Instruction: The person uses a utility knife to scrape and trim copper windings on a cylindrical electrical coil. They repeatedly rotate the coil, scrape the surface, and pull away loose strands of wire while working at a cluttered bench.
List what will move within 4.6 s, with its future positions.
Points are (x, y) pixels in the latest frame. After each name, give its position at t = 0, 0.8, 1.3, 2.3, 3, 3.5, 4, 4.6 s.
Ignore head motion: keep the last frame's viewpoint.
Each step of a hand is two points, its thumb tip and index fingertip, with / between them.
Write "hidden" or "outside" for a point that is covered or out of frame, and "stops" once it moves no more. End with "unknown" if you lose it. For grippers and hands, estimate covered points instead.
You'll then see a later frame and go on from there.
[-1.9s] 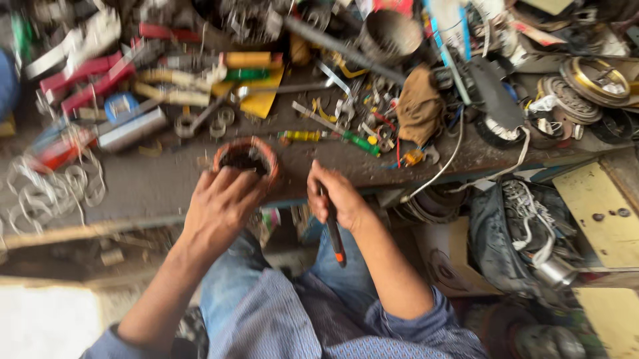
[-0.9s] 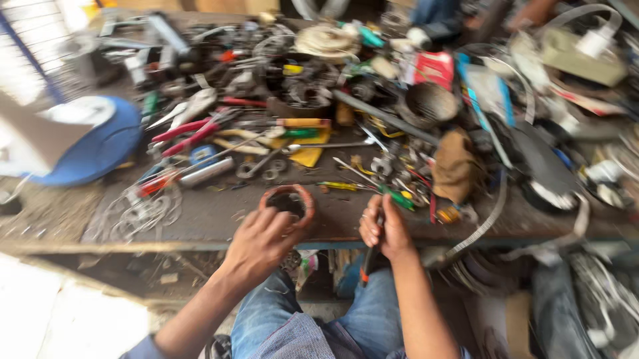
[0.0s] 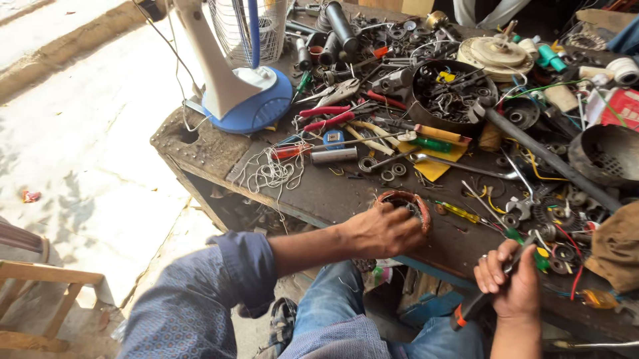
copper-wound cylindrical coil: (401, 214) (392, 219) (391, 222) (398, 221) stops
black and orange utility knife: (494, 282) (483, 283) (484, 282) (467, 280) (447, 272) (453, 273) (454, 269) (455, 268)
left hand: (404, 241)/(416, 230) (402, 244)/(410, 234) outside (417, 262)/(398, 224) (401, 262)/(399, 206) stops
right hand: (539, 242)/(503, 256) (524, 247)/(492, 261) (520, 247)/(491, 260) (470, 241)/(460, 259) (415, 257)/(441, 269) (418, 257)/(446, 271) stops

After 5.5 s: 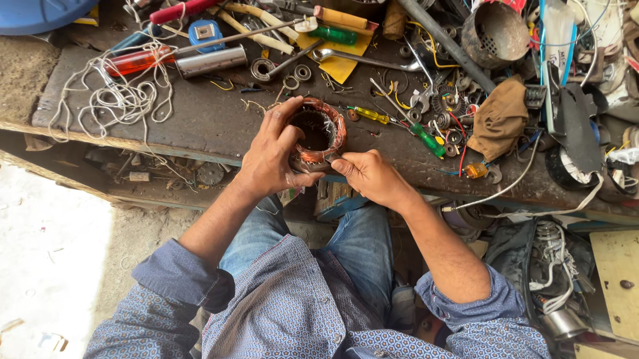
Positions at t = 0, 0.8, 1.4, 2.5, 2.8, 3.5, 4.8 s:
black and orange utility knife: (365, 172) (366, 206) (346, 212) (347, 198) (357, 179) (349, 192) (344, 206)
left hand: (321, 175)/(300, 136) (318, 175)/(303, 134) (322, 163)/(327, 149) (322, 143)/(318, 143) (321, 141)/(314, 141) (320, 157)/(307, 142) (191, 190)/(203, 172)
right hand: (334, 163)/(354, 179) (346, 154)/(354, 187) (340, 165)/(339, 194) (317, 172)/(331, 193) (309, 182)/(334, 178) (303, 186)/(328, 190) (334, 173)/(335, 197)

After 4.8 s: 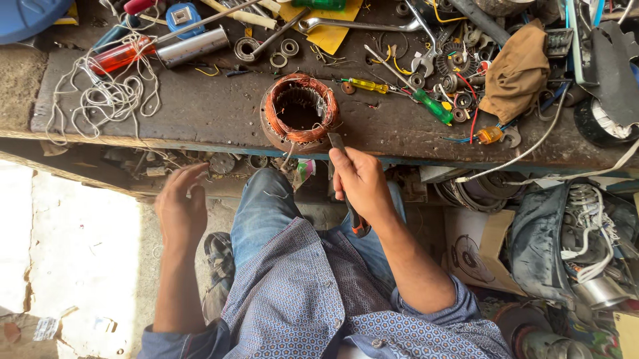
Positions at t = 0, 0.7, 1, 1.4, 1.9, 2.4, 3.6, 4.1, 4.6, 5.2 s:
copper-wound cylindrical coil: (300, 112) (305, 110) (305, 110) (306, 108) (305, 110) (305, 109) (301, 105) (309, 132) (314, 103) (314, 103)
black and orange utility knife: (347, 185) (345, 189) (364, 150) (378, 135) (376, 135) (365, 141) (392, 117) (400, 114) (403, 112) (418, 109)
left hand: (196, 180)/(206, 162) (305, 154)/(284, 80) (309, 157)/(281, 77) (309, 151)/(280, 88) (309, 152)/(281, 88) (299, 147)/(263, 89) (320, 156)/(322, 143) (308, 186)/(287, 159) (307, 140)/(277, 120) (303, 161)/(296, 149)
right hand: (334, 152)/(338, 177) (339, 140)/(340, 173) (336, 136)/(359, 152) (327, 150)/(363, 140) (327, 162)/(365, 148) (328, 158)/(366, 150) (339, 109)/(377, 116) (351, 97)/(385, 109) (354, 91)/(390, 105) (379, 81)/(407, 96)

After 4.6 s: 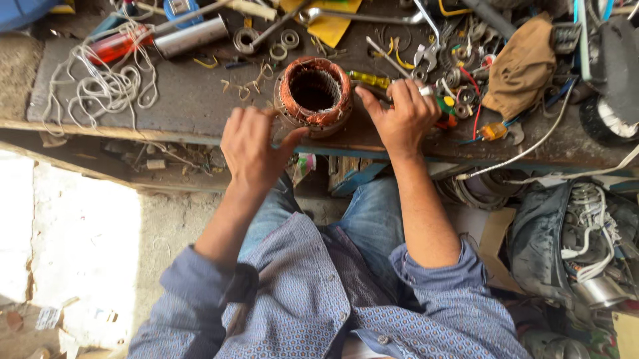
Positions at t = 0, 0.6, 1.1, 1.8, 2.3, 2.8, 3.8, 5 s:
black and orange utility knife: (404, 107) (420, 104) (423, 98) (364, 140) (368, 145) (385, 150) (343, 166) (384, 234)
long piece of binding string: hidden hidden (302, 136) (311, 158) (306, 149) (306, 139) (323, 150) (307, 127)
left hand: (306, 134)/(276, 113) (301, 155)/(295, 143) (306, 175)/(302, 183) (308, 193)/(292, 210) (315, 218)/(305, 226) (317, 157)/(298, 173) (378, 227)/(367, 216) (322, 128)/(299, 128)
right hand: (355, 85)/(391, 100) (381, 75)/(409, 91) (391, 64)/(409, 76) (325, 126)/(336, 127) (326, 127)/(345, 135) (329, 128)/(350, 132) (334, 129)/(333, 157) (386, 186)/(382, 208)

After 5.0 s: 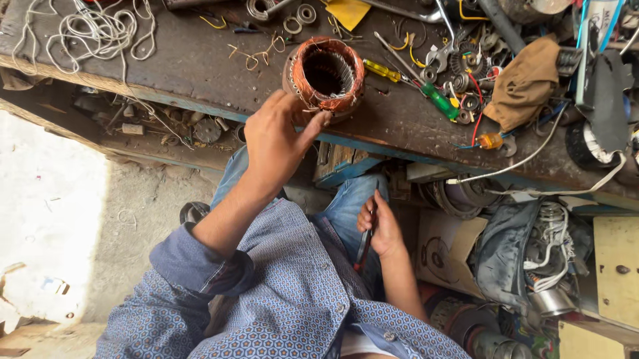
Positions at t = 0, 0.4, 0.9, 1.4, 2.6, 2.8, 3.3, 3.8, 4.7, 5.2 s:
black and orange utility knife: (368, 229) (357, 222) (362, 224) (359, 224) (356, 228) (353, 228) (355, 227) (358, 226) (355, 224) (360, 232)
long piece of binding string: (312, 110) (300, 110) (323, 84) (317, 100) (268, 142) (259, 149) (271, 116) (311, 85) (173, 125) (223, 19)
left hand: (327, 114)/(303, 110) (309, 111)/(300, 108) (301, 79)/(302, 63) (308, 90)/(318, 84) (252, 53)/(241, 54) (274, 138)/(268, 121) (293, 117)/(274, 110) (304, 71)/(298, 82) (147, 98)/(142, 113) (222, 36)/(215, 19)
right hand: (377, 183)/(369, 203) (362, 176)/(356, 195) (369, 183)/(363, 200) (363, 185)/(359, 200) (359, 186)/(355, 201) (355, 185)/(352, 201) (355, 183)/(352, 199) (359, 183)/(355, 199) (350, 185)/(345, 196) (349, 228)/(364, 201)

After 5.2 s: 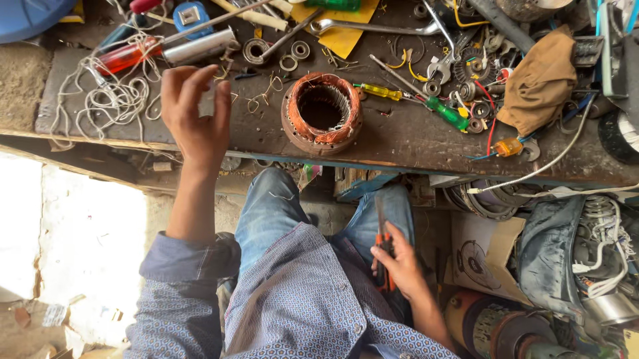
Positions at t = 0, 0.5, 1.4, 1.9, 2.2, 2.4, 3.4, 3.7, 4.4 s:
black and orange utility knife: (383, 247) (383, 147) (371, 138) (368, 120) (360, 118) (358, 117) (365, 154) (368, 157) (377, 156)
left hand: (225, 83)/(216, 70) (288, 139)/(260, 123) (283, 147)/(251, 134) (293, 137)/(271, 123) (385, 298)/(368, 288) (385, 300)/(359, 286) (334, 149)/(311, 103) stops
right hand: (371, 245)/(384, 215) (384, 137)/(417, 98) (365, 161)/(383, 123) (360, 140)/(377, 104) (355, 138)/(368, 102) (355, 138)/(368, 102) (366, 172)/(381, 141) (368, 177)/(381, 146) (368, 178)/(388, 144)

